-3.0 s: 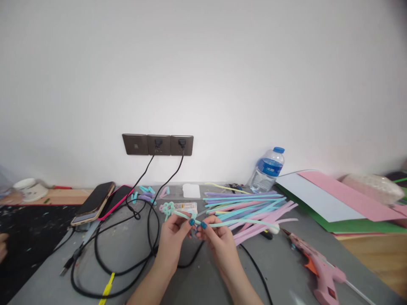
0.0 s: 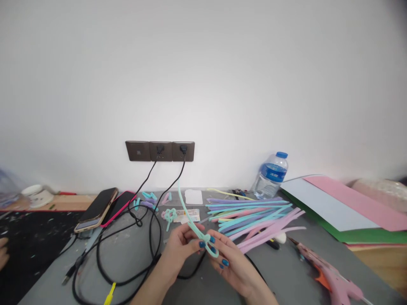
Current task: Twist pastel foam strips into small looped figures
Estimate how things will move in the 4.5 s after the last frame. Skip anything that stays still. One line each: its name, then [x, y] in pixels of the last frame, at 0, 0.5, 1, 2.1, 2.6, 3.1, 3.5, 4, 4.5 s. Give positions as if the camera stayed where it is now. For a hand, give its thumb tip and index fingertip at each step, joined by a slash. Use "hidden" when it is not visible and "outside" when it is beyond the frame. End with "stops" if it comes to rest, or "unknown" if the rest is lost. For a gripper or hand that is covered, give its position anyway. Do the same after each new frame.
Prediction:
mint green fuzzy strip: [205, 238] [205, 240] [203, 234] [204, 236] [202, 233] [202, 240] [208, 252] [203, 249] [207, 247]
left hand: [206, 242]/[204, 231] [210, 243]/[212, 237] [206, 239]/[205, 225] [206, 239]/[208, 233] [205, 238]/[205, 231] [211, 244]/[207, 240] [217, 264]/[215, 257] [212, 260]/[209, 257] [214, 250]/[208, 252]
right hand: [209, 237]/[208, 241] [213, 242]/[209, 245] [208, 248]/[206, 239] [209, 249]/[206, 241] [208, 247]/[205, 239] [211, 237]/[204, 230] [206, 242]/[201, 244] [204, 244]/[198, 241] [205, 237]/[198, 230]

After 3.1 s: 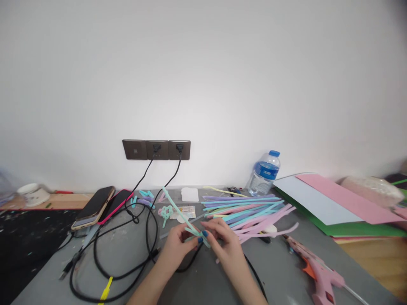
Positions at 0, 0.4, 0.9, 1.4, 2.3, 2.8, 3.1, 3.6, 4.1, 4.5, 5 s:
mint green fuzzy strip: [196, 234] [202, 245] [198, 243] [201, 241] [200, 247] [200, 251] [200, 252] [200, 246] [193, 234] stops
left hand: [204, 238]/[202, 235] [210, 256]/[209, 251] [206, 253]/[203, 251] [207, 243]/[202, 246] [205, 245]/[200, 253] [203, 250]/[196, 259] [203, 249]/[198, 259] [203, 234]/[205, 242] [192, 225]/[196, 230] [192, 225]/[195, 228] [187, 221]/[191, 223]
right hand: [205, 231]/[199, 225] [200, 236]/[196, 238] [198, 238]/[193, 235] [200, 232]/[193, 225] [196, 228]/[195, 229] [193, 229]/[192, 230] [194, 237]/[190, 235] [193, 228]/[196, 227] [193, 238]/[192, 253] [191, 241]/[190, 253] [195, 241]/[190, 253]

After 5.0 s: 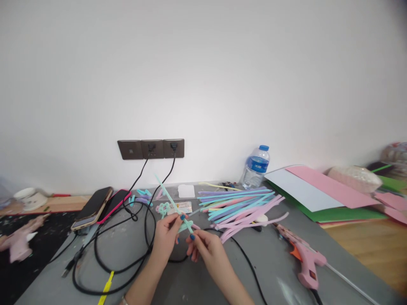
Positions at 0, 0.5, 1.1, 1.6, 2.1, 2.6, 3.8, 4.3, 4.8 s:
mint green fuzzy strip: [188, 225] [189, 226] [200, 247] [199, 245] [193, 232] [193, 228] [195, 222] [194, 225] [200, 241]
left hand: [183, 215]/[187, 218] [186, 217]/[190, 222] [203, 237]/[207, 246] [201, 230]/[202, 244] [191, 221]/[195, 227] [187, 219]/[193, 217] [198, 224]/[196, 223] [193, 221]/[190, 222] [205, 244]/[204, 243]
right hand: [191, 233]/[187, 244] [190, 238]/[190, 251] [195, 226]/[195, 226] [199, 227]/[198, 233] [203, 234]/[195, 232] [198, 229]/[201, 233] [201, 223]/[206, 228] [202, 223]/[203, 223] [203, 233]/[204, 231]

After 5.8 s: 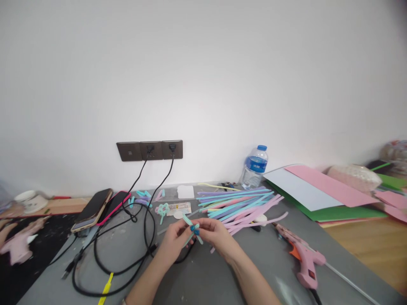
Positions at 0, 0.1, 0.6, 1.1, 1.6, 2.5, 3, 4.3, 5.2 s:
mint green fuzzy strip: [193, 227] [192, 227] [189, 223] [189, 221] [189, 223] [187, 221] [190, 226] [188, 222] [192, 226]
left hand: [194, 225]/[198, 223] [193, 223]/[197, 219] [187, 218]/[183, 211] [190, 226]/[194, 226] [189, 223]/[189, 214] [188, 220]/[189, 226] [189, 224]/[188, 234] [193, 225]/[192, 227] [189, 225]/[188, 226]
right hand: [194, 230]/[188, 225] [193, 227]/[189, 226] [193, 223]/[193, 223] [192, 227]/[196, 226] [196, 220]/[197, 224] [190, 227]/[195, 227] [196, 221]/[196, 224] [194, 223]/[189, 223] [194, 225]/[196, 228]

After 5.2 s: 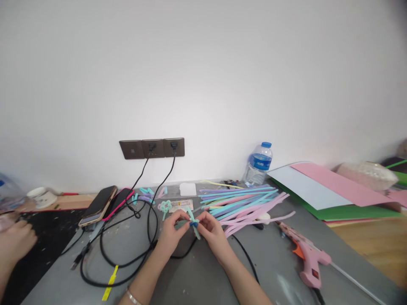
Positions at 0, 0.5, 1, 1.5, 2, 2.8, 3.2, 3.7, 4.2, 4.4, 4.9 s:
left hand: [191, 222]/[190, 223] [188, 223]/[199, 222] [191, 226]/[196, 220] [192, 223]/[195, 219] [192, 219]/[191, 217] [192, 219]/[189, 221] [194, 220]/[189, 224] [190, 217]/[188, 217] stops
right hand: [195, 222]/[198, 225] [197, 220]/[199, 222] [197, 218]/[199, 223] [196, 220]/[197, 221] [196, 219]/[194, 220] [195, 221]/[195, 221] [196, 224]/[193, 226] [197, 222]/[191, 221] [199, 217]/[201, 233] [200, 217]/[204, 232] [206, 214]/[210, 231]

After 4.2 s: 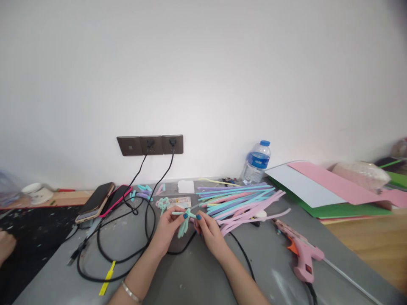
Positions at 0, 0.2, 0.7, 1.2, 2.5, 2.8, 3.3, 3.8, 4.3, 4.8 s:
mint green fuzzy strip: [186, 220] [187, 220] [193, 222] [187, 223] [193, 222] [194, 223] [193, 216] stops
left hand: [187, 213]/[185, 214] [189, 214]/[186, 217] [184, 219]/[185, 215] [178, 214]/[178, 215] [186, 223]/[189, 219] [183, 219]/[187, 222] [180, 216]/[176, 217] [180, 218]/[177, 219] [180, 218]/[185, 218] [177, 215]/[182, 217]
right hand: [197, 214]/[198, 230] [198, 214]/[201, 229] [203, 211]/[207, 228] [199, 216]/[204, 232] [195, 217]/[196, 221] [196, 215]/[197, 220] [199, 214]/[198, 216] [197, 216]/[198, 220] [196, 216]/[198, 221] [198, 214]/[199, 218]

